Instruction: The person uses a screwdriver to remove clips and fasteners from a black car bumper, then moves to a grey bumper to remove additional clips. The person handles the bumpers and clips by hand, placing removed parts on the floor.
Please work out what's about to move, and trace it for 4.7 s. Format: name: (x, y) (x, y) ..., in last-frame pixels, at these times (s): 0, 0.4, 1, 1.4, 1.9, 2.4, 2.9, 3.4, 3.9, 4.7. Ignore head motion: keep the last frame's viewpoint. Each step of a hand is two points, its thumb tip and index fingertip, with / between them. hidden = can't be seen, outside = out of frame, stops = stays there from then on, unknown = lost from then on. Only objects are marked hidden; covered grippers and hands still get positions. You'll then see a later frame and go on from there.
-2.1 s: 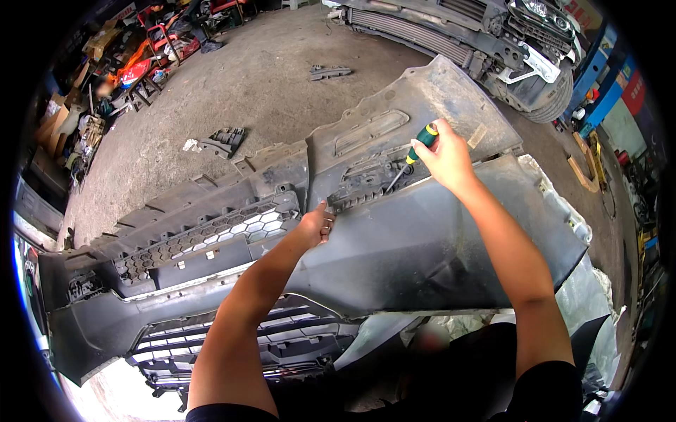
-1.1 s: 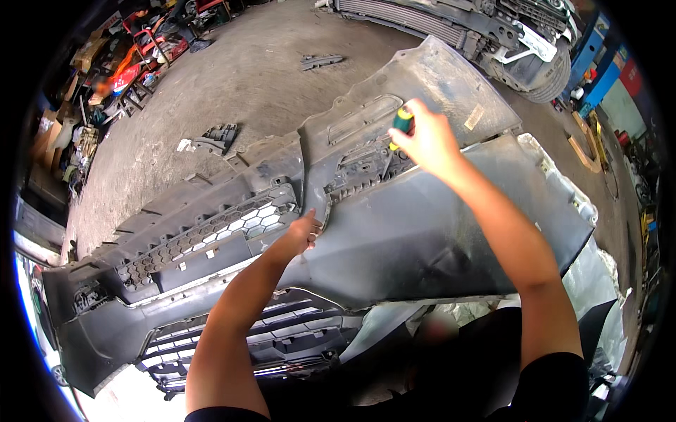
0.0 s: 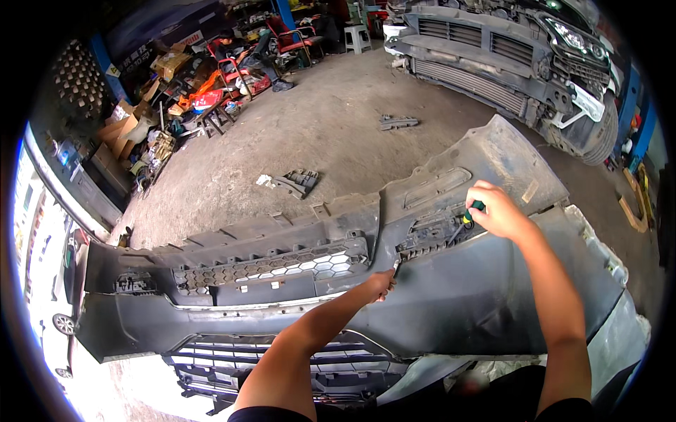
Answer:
left hand: (393, 269)/(396, 284) (387, 249)/(382, 255) (396, 248)/(393, 247) (396, 247)/(394, 248) (395, 249)/(393, 249) (392, 247)/(390, 248) (394, 246)/(391, 247) (397, 246)/(395, 247) (398, 248)/(397, 248) (405, 250)/(404, 252)
right hand: (471, 209)/(476, 204) (476, 190)/(490, 193) (477, 184)/(481, 196) (474, 186)/(473, 204) (473, 186)/(475, 195) (480, 193)/(477, 204) (468, 193)/(466, 203) (481, 179)/(478, 190) (493, 185)/(488, 198) (479, 213)/(485, 218)

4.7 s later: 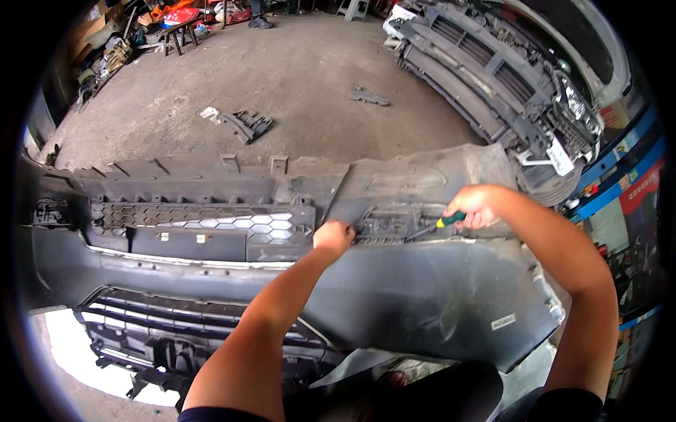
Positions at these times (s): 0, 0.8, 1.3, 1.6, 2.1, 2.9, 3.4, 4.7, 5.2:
green and yellow screwdriver: (444, 222) (441, 227) (446, 232) (441, 235) (443, 227) (444, 232) (449, 237) (450, 234) (442, 237)
right hand: (446, 216)/(448, 223) (448, 231)/(452, 222) (451, 240)/(455, 234) (452, 240)/(453, 232) (447, 231)/(455, 225) (448, 231)/(459, 233) (448, 234)/(459, 240) (450, 229)/(454, 232) (454, 226)/(462, 231)

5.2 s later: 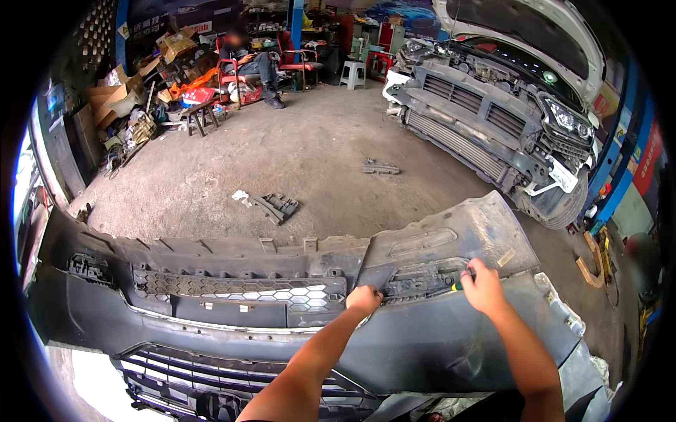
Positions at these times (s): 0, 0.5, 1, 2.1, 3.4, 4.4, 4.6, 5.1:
left hand: (380, 294)/(375, 294) (377, 294)/(373, 294) (380, 292)/(376, 292) (379, 293)/(375, 292) (419, 302)/(423, 304) stops
right hand: (464, 274)/(473, 277) (464, 282)/(473, 276) (469, 290)/(472, 279) (470, 275)/(476, 269) (471, 279)/(478, 274) (470, 289)/(476, 280) stops

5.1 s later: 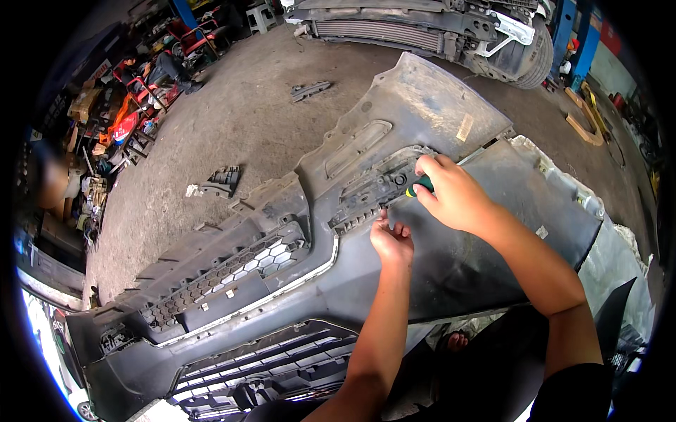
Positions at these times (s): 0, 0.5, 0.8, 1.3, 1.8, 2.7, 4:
green and yellow screwdriver: (413, 190) (411, 193) (407, 204) (395, 214) (459, 137) (468, 131) (469, 129)
left hand: (385, 220)/(384, 213) (377, 216)/(382, 214) (372, 218)/(379, 220) (367, 233)/(374, 231) (363, 248)/(368, 252) (367, 247)/(369, 254) (379, 245)/(379, 252)
right hand: (421, 188)/(426, 173) (420, 194)/(426, 179) (419, 203)/(423, 185) (408, 198)/(412, 177) (458, 123)/(473, 124) (468, 116)/(483, 121) (472, 115)/(487, 117)

